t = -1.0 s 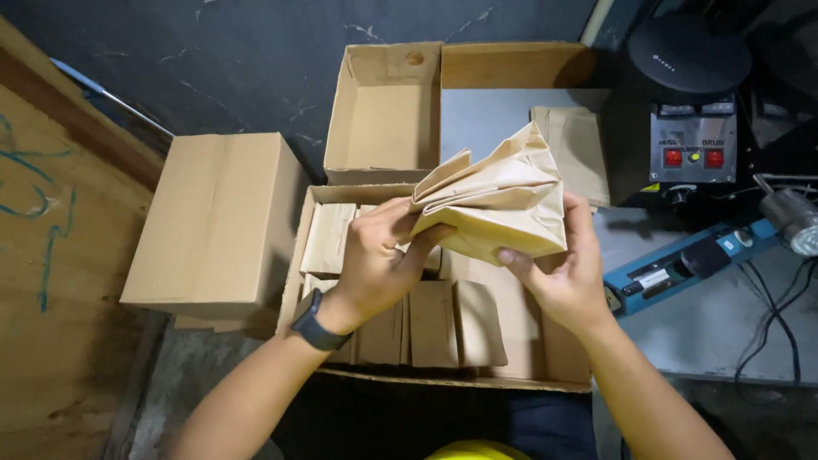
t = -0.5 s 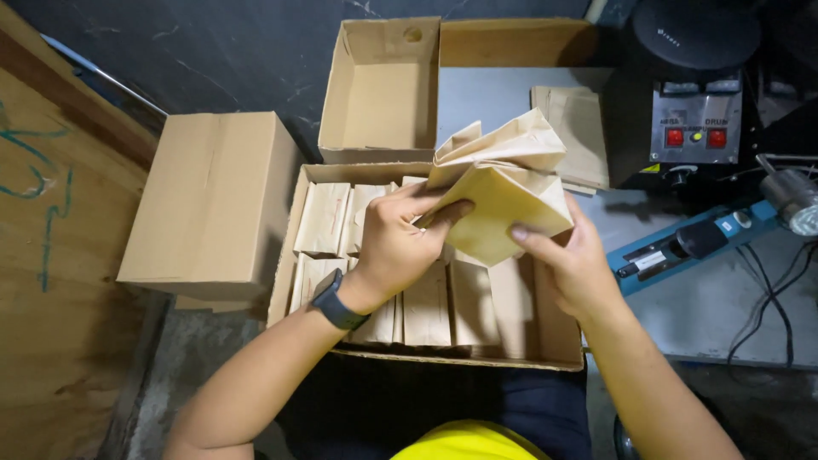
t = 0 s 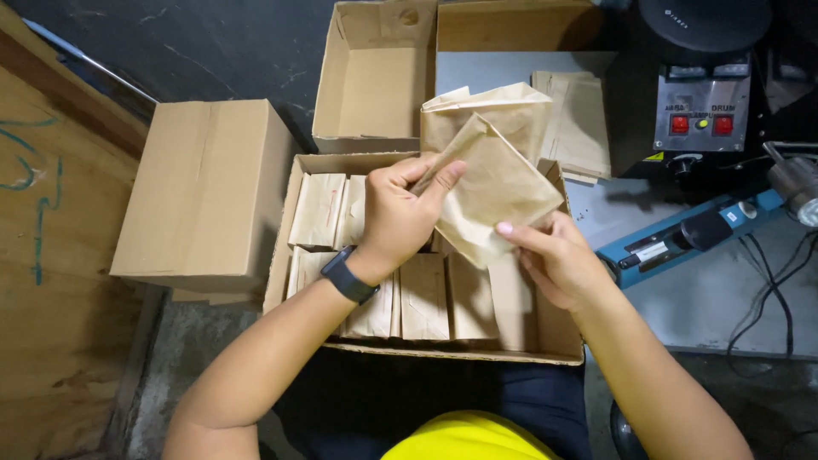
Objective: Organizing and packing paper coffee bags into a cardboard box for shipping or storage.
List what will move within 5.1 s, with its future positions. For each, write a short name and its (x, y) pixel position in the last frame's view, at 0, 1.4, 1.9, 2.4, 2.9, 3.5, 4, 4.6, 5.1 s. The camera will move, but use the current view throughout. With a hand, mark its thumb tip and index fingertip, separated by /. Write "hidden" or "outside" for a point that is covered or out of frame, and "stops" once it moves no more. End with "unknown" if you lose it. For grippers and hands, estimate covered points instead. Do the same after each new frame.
folded brown paper bag: (492, 192) (479, 231) (498, 249) hidden hidden hidden hidden hidden hidden
folded brown paper bag: (492, 118) (407, 160) (502, 150) (526, 145) (536, 187) (510, 219) (503, 210) (503, 204) (486, 206)
left hand: (463, 164)/(465, 152) (379, 166)/(380, 151) (463, 144)/(470, 127) (488, 141)/(496, 127) (506, 179)/(522, 180) (494, 210)/(494, 212) (462, 176)/(462, 155) (395, 217)/(396, 194) (459, 265)/(474, 201)
right hand: (493, 220)/(488, 203) (463, 211)/(478, 196) (470, 231)/(465, 219) (474, 260)/(482, 253) (458, 293)/(467, 275) (459, 297)/(469, 287) (498, 248)/(504, 262) (504, 223)/(525, 182) (473, 241)/(487, 217)

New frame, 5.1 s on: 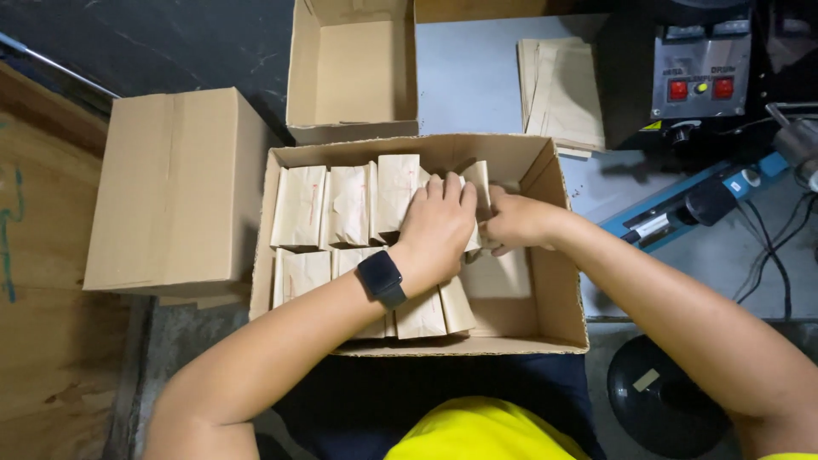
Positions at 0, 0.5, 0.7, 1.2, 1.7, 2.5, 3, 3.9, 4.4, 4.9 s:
large open cardboard box of coffee bags: (422, 247) (422, 247) (422, 247) (422, 247) (422, 247) (420, 247) (421, 252) (416, 254) (407, 256) (417, 211)
small empty cardboard box: (354, 64) (354, 64) (354, 64) (354, 64) (354, 64) (354, 64) (354, 38) (413, 49) (413, 42) (413, 42)
folded brown paper bag: (478, 189) (480, 186) (475, 187) (472, 188) (483, 165) stops
filled paper coffee bag: (465, 217) (444, 185) stops
left hand: (454, 254)/(466, 186) (439, 255)/(435, 168) (437, 305)/(442, 231) (455, 335)/(453, 308) (290, 279)/(272, 230) (238, 333)/(248, 288) (417, 84)/(384, 82) (361, 93)/(372, 100) (268, 257)/(249, 200) (276, 306)/(277, 284)
right hand: (467, 229)/(480, 202) (480, 220)/(493, 175) (468, 225)/(484, 184) (463, 235)/(475, 182) (544, 226)/(553, 166) (564, 279)/(566, 236) (561, 287)/(572, 245) (541, 295)/(539, 268) (540, 310)/(548, 282) (508, 300)/(549, 250)

